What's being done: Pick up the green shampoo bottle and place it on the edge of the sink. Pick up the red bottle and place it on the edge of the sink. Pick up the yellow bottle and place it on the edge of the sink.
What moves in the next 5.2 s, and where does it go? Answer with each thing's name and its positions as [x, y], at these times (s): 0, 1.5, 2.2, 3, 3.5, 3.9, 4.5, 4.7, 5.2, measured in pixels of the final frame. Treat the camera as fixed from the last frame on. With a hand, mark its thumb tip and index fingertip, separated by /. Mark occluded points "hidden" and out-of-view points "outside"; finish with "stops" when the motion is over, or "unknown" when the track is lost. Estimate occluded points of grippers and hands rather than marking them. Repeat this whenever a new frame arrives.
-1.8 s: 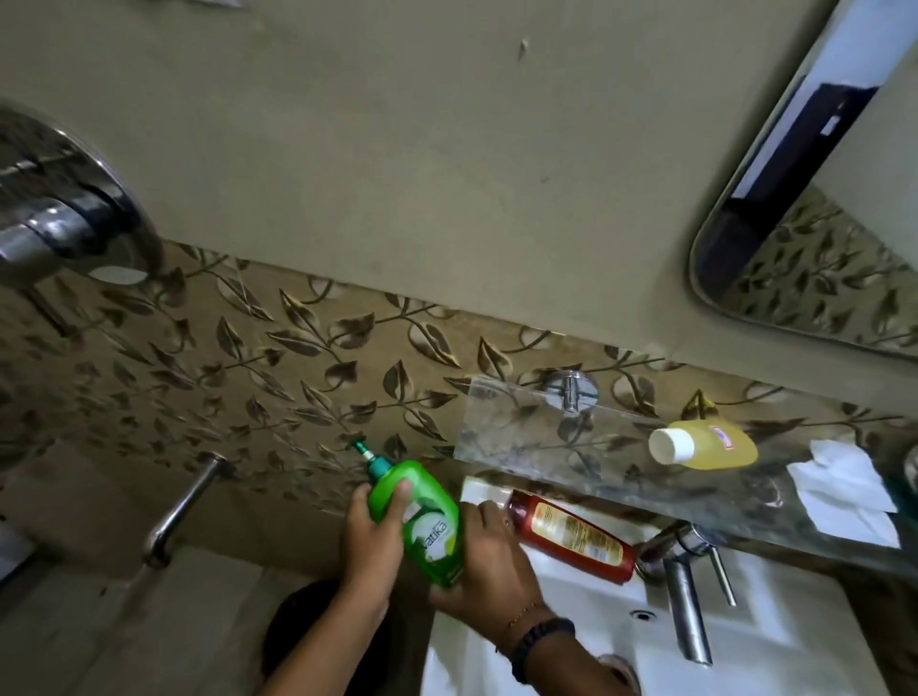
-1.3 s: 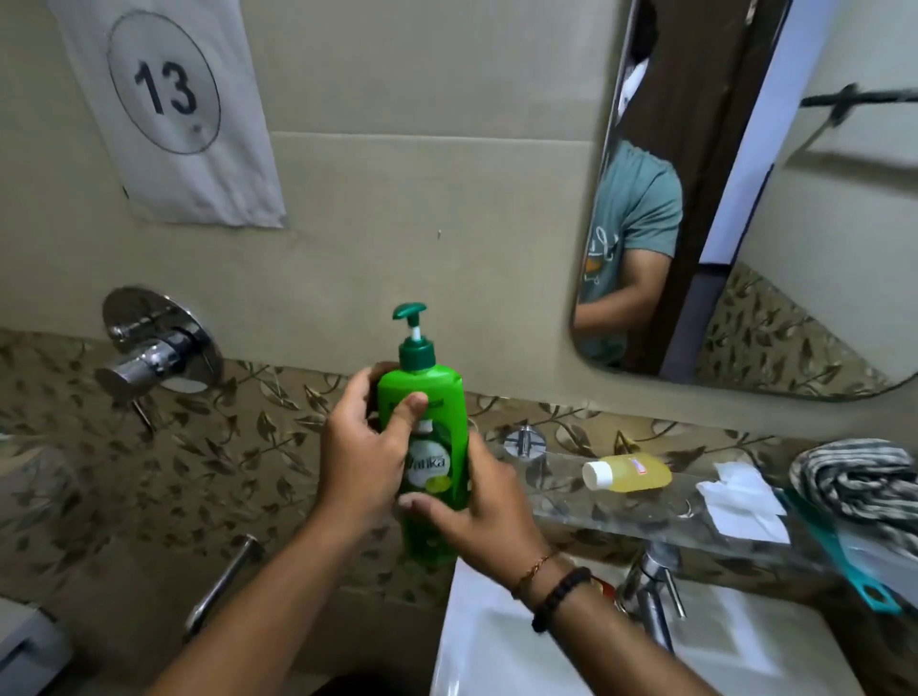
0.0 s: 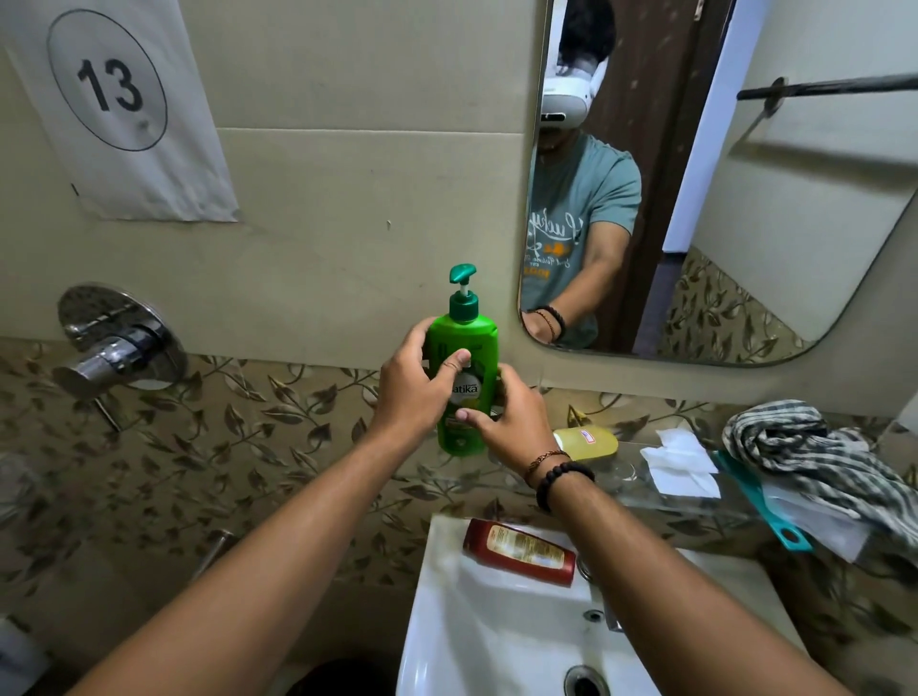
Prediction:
red bottle: [519, 551] [518, 564] [524, 474] [546, 408] [546, 408] [545, 389] stops
small yellow bottle with white cap: [584, 443] [584, 443] [584, 443] [584, 443] [584, 443] [599, 442] [619, 428] [612, 428] [602, 433]
left hand: [462, 349]/[442, 317] [500, 584]/[508, 537] [524, 489]/[514, 411] [538, 390]/[558, 336] [538, 403]/[564, 333] [615, 425]/[631, 403] [592, 468]/[612, 406] [614, 452]/[611, 415] [599, 437]/[598, 416]
right hand: [457, 411]/[480, 373] [542, 585]/[531, 547] [520, 522]/[526, 481] [524, 438]/[532, 399] [549, 452]/[549, 402] [589, 448]/[586, 436] [616, 443]/[613, 429] [615, 428]/[630, 412] [607, 426]/[617, 411]

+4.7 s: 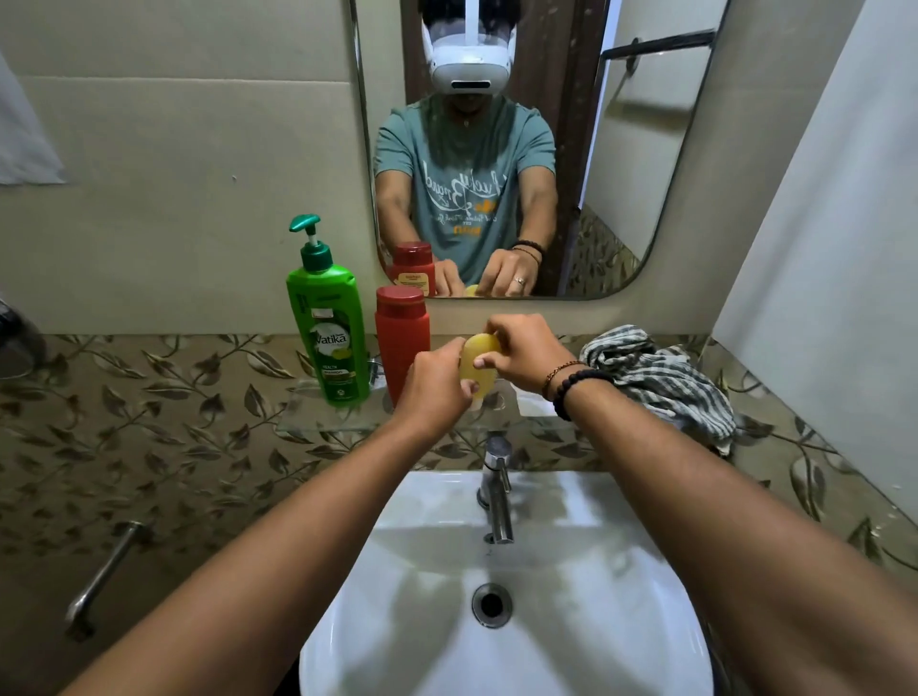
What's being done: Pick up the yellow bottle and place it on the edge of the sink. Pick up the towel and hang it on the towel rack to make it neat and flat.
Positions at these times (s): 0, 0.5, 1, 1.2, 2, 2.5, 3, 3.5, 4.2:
checkered towel: [663, 380] [663, 380] [663, 380] [663, 380] [633, 370] [649, 365] [781, 313] [913, 315] [878, 433]
left hand: [476, 383]/[473, 352] [462, 372]/[461, 354] [453, 372]/[451, 346] [472, 351]/[464, 346] [608, 374]/[616, 356] [633, 338]/[637, 337] [802, 199]/[791, 192] [899, 193]/[884, 198] outside
right hand: [475, 362]/[489, 347] [468, 361]/[476, 347] [464, 377]/[478, 351] [484, 380]/[486, 350] [651, 385]/[659, 361] [624, 384]/[649, 366] [810, 289]/[823, 295] outside outside

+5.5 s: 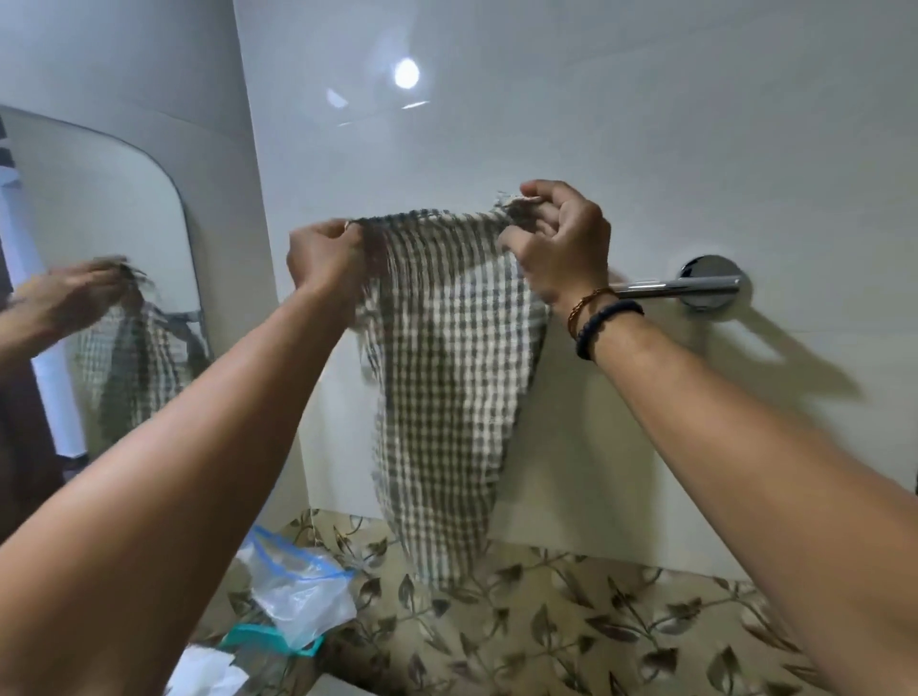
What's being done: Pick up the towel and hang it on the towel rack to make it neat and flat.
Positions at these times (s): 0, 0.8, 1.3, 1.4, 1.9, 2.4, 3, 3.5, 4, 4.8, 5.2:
checkered towel: [448, 380] [490, 343] [516, 340] [516, 350] [541, 425] [538, 429] [522, 430] [487, 414] [504, 412] [508, 400] [507, 401]
left hand: [361, 233]/[373, 232] [365, 178]/[367, 152] [370, 155]/[361, 143] [379, 148]/[374, 141] [438, 275]/[425, 306] [401, 313]/[403, 297] [419, 281]/[419, 291] [391, 290]/[368, 316] [375, 297]/[378, 304] [383, 297]/[379, 313] [378, 295]/[377, 298]
right hand: [506, 233]/[519, 194] [577, 93]/[580, 91] [614, 32]/[616, 46] [605, 63]/[610, 67] [530, 273]/[577, 291] [546, 290]/[553, 287] [550, 284]/[573, 282] [608, 309]/[617, 302] [631, 266]/[616, 273] [605, 267]/[613, 261] [554, 284]/[595, 286]

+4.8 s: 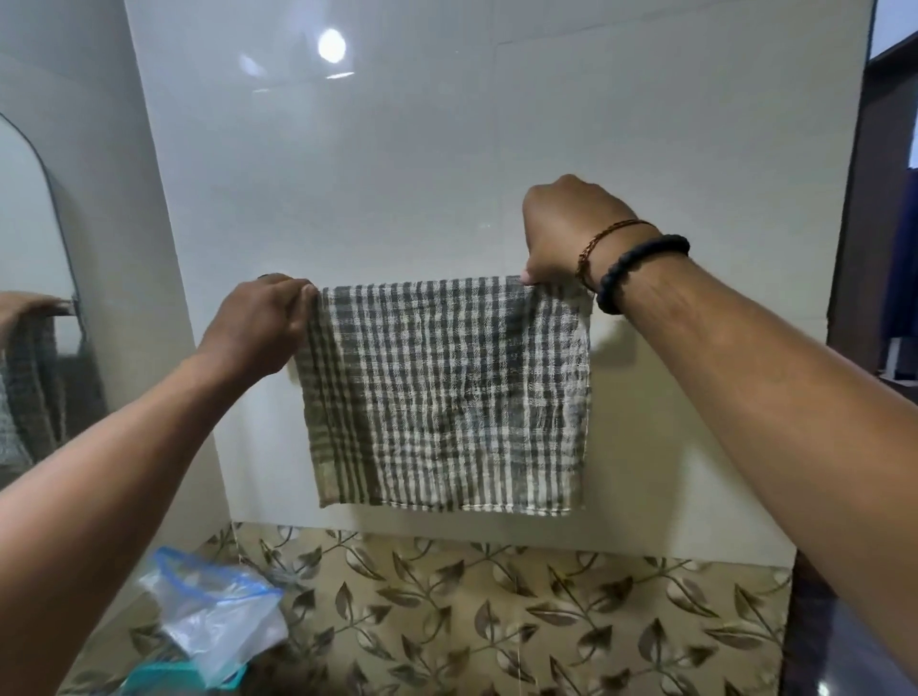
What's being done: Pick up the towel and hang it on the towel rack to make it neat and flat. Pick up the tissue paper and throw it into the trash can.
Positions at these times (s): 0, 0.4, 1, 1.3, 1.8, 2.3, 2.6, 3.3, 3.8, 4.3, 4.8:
checkered towel: [448, 395] [447, 396] [448, 388] [372, 388] [372, 388] [372, 388] [372, 388] [372, 388] [372, 388] hidden hidden
white tissue paper: outside outside outside outside outside outside [137, 683] [201, 529] [89, 581] hidden hidden
clear plastic bag with blue zip: [215, 611] [215, 611] [215, 611] [215, 611] [215, 611] [215, 611] [238, 565] [237, 526] [202, 583] hidden hidden
left hand: [306, 287]/[303, 305] [299, 285]/[299, 288] [312, 286]/[302, 313] [320, 276]/[305, 252] [185, 362]/[179, 335] [105, 669]/[101, 649] outside [171, 550]/[137, 540] outside unknown
right hand: [542, 258]/[550, 252] [492, 275]/[532, 277] [471, 282]/[548, 299] [453, 240]/[507, 257] [203, 364]/[221, 337] [132, 636]/[154, 601] [179, 654]/[196, 606] [195, 535]/[166, 519] [23, 595]/outside unknown

